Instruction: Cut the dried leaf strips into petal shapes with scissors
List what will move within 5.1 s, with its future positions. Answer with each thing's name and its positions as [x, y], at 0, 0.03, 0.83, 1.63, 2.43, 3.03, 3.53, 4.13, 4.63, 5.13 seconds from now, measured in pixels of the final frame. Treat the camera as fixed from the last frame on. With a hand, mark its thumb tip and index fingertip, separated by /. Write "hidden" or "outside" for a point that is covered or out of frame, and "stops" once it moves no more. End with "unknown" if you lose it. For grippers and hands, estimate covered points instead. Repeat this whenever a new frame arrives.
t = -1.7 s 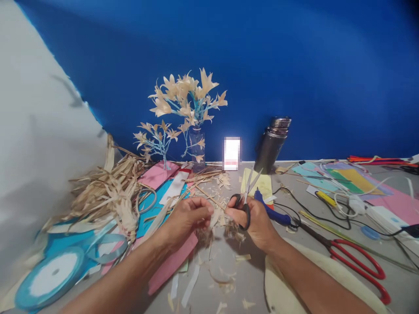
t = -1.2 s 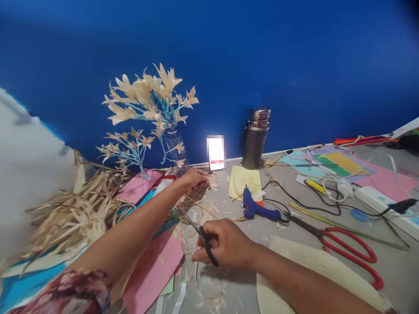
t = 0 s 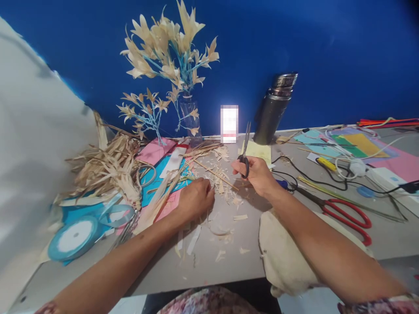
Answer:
black-handled scissors: [244, 157] [242, 157] [238, 165] [229, 176] [230, 179] [232, 173] [228, 179] [233, 176] [220, 194] [221, 198]
pale dried leaf strip: hidden hidden [211, 185] [215, 189] [212, 198] [211, 192] [214, 197] [212, 196] [195, 185] [194, 186]
left hand: [212, 190]/[210, 194] [211, 189]/[210, 194] [205, 188]/[205, 193] [214, 189]/[208, 194] [211, 200]/[206, 203] [209, 192]/[205, 197] [212, 201]/[209, 204] [207, 197]/[206, 201] [193, 183]/[191, 187] [193, 183]/[187, 187]
right hand: [231, 165]/[234, 170] [230, 167]/[234, 171] [225, 178]/[228, 175] [216, 190]/[217, 184] [216, 197]/[220, 193] [220, 187]/[223, 184] [217, 198]/[219, 194] [221, 189]/[225, 188] [219, 207]/[219, 210] [217, 213]/[227, 219]

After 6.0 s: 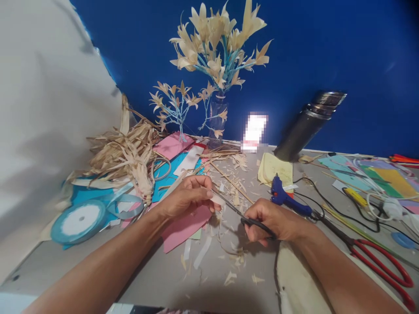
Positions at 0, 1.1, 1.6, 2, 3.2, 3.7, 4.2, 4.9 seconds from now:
black-handled scissors: [244, 218] [230, 208] [232, 210] [232, 209] [232, 209] stops
pale dried leaf strip: [217, 199] [216, 181] [219, 184] [221, 187] [220, 186] [218, 187] [219, 188] [220, 191]
left hand: [216, 196]/[210, 198] [219, 182]/[212, 185] [224, 186]/[217, 191] [227, 190]/[220, 193] [226, 191]/[217, 193] [223, 187]/[217, 190] [223, 188]/[217, 192] [223, 191]/[218, 193]
right hand: [243, 238]/[258, 244] [228, 220]/[224, 232] [229, 220]/[226, 234] [229, 220]/[232, 236] [229, 224]/[234, 239] [224, 226]/[234, 237] [222, 225]/[235, 241] [226, 226]/[235, 240]

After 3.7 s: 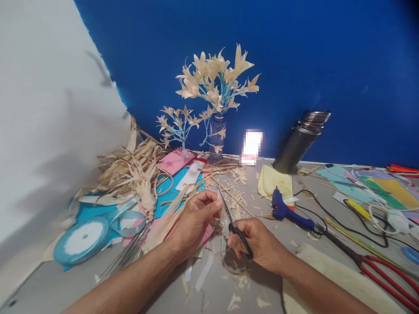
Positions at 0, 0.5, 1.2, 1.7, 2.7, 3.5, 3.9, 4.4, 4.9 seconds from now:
black-handled scissors: [232, 226] [232, 227] [232, 227] [233, 226] [234, 228] [253, 207] [243, 211] [234, 224] [234, 224]
pale dried leaf strip: [219, 201] [220, 203] [221, 206] [222, 206] [219, 207] [230, 218] [228, 213] [223, 208] [224, 208]
left hand: [224, 202]/[218, 204] [223, 203]/[218, 207] [224, 205]/[219, 207] [225, 206]/[218, 208] [222, 206]/[215, 206] [235, 218]/[228, 210] [233, 215]/[228, 211] [227, 208]/[224, 206] [227, 208]/[223, 205]
right hand: [226, 241]/[237, 254] [224, 241]/[237, 258] [227, 241]/[237, 257] [228, 239]/[239, 258] [229, 242]/[239, 258] [236, 221]/[237, 213] [234, 223]/[238, 238] [231, 235]/[239, 257] [229, 235]/[239, 256]

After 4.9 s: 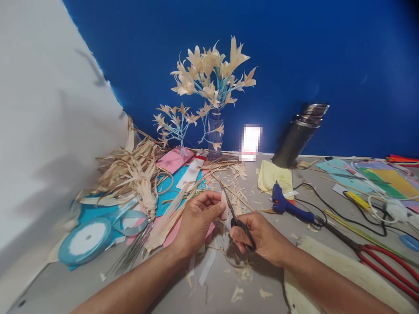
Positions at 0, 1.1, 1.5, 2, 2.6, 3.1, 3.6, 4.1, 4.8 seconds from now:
black-handled scissors: [234, 219] [249, 203] [253, 200] [238, 211] [235, 216] [250, 204] [254, 201] [233, 222] [252, 204]
pale dried leaf strip: [224, 204] [232, 215] [236, 213] [222, 191] [221, 196] [233, 220] [231, 212] [217, 197] [227, 207]
left hand: [227, 203]/[223, 201] [235, 209]/[225, 214] [234, 212]/[230, 212] [218, 192]/[213, 195] [218, 195]/[215, 197] [234, 217]/[228, 219] [233, 211]/[226, 213] [219, 198]/[213, 200] [227, 207]/[219, 205]
right hand: [230, 230]/[241, 250] [237, 223]/[239, 218] [242, 218]/[242, 213] [236, 220]/[233, 233] [228, 230]/[241, 245] [234, 218]/[236, 213] [236, 214]/[239, 212] [230, 233]/[238, 253] [232, 220]/[236, 211]

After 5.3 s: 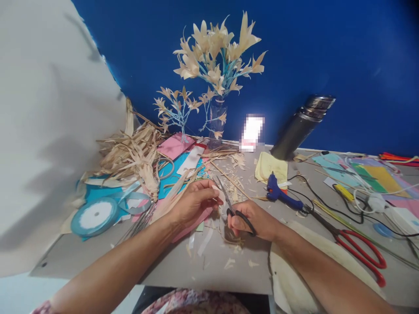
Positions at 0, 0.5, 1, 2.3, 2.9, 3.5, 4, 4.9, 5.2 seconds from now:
black-handled scissors: [232, 210] [238, 199] [245, 197] [227, 208] [235, 201] [255, 192] [261, 184] [249, 196] [253, 195]
pale dried leaf strip: [219, 194] [223, 191] [229, 210] [219, 192] [220, 188] [231, 202] [234, 195] [230, 205] [232, 204]
left hand: [221, 194]/[215, 195] [224, 193]/[217, 193] [230, 206]/[227, 207] [222, 187]/[217, 190] [221, 189]/[217, 192] [232, 200]/[227, 203] [227, 195]/[223, 195] [235, 204]/[226, 207] [229, 200]/[221, 204]
right hand: [230, 222]/[235, 232] [226, 214]/[229, 214] [233, 213]/[235, 208] [224, 218]/[228, 229] [227, 208]/[231, 223] [237, 201]/[239, 198] [245, 192]/[246, 190] [231, 209]/[235, 205] [238, 208]/[240, 204]

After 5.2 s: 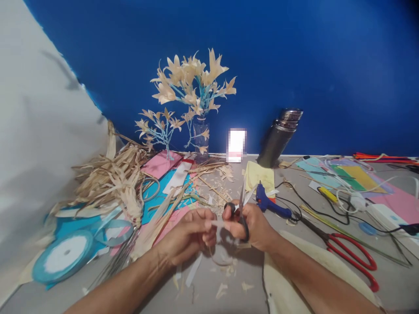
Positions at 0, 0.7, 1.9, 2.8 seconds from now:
black-handled scissors: [240, 210] [248, 196] [247, 203] [264, 177]
pale dried leaf strip: [218, 223] [231, 205] [232, 222] [227, 163]
left hand: [212, 220]/[206, 225] [235, 203]/[228, 208] [230, 221]/[227, 227] [229, 169]/[225, 166]
right hand: [225, 227]/[227, 222] [229, 208]/[235, 205] [233, 226]/[236, 217] [249, 182]/[249, 184]

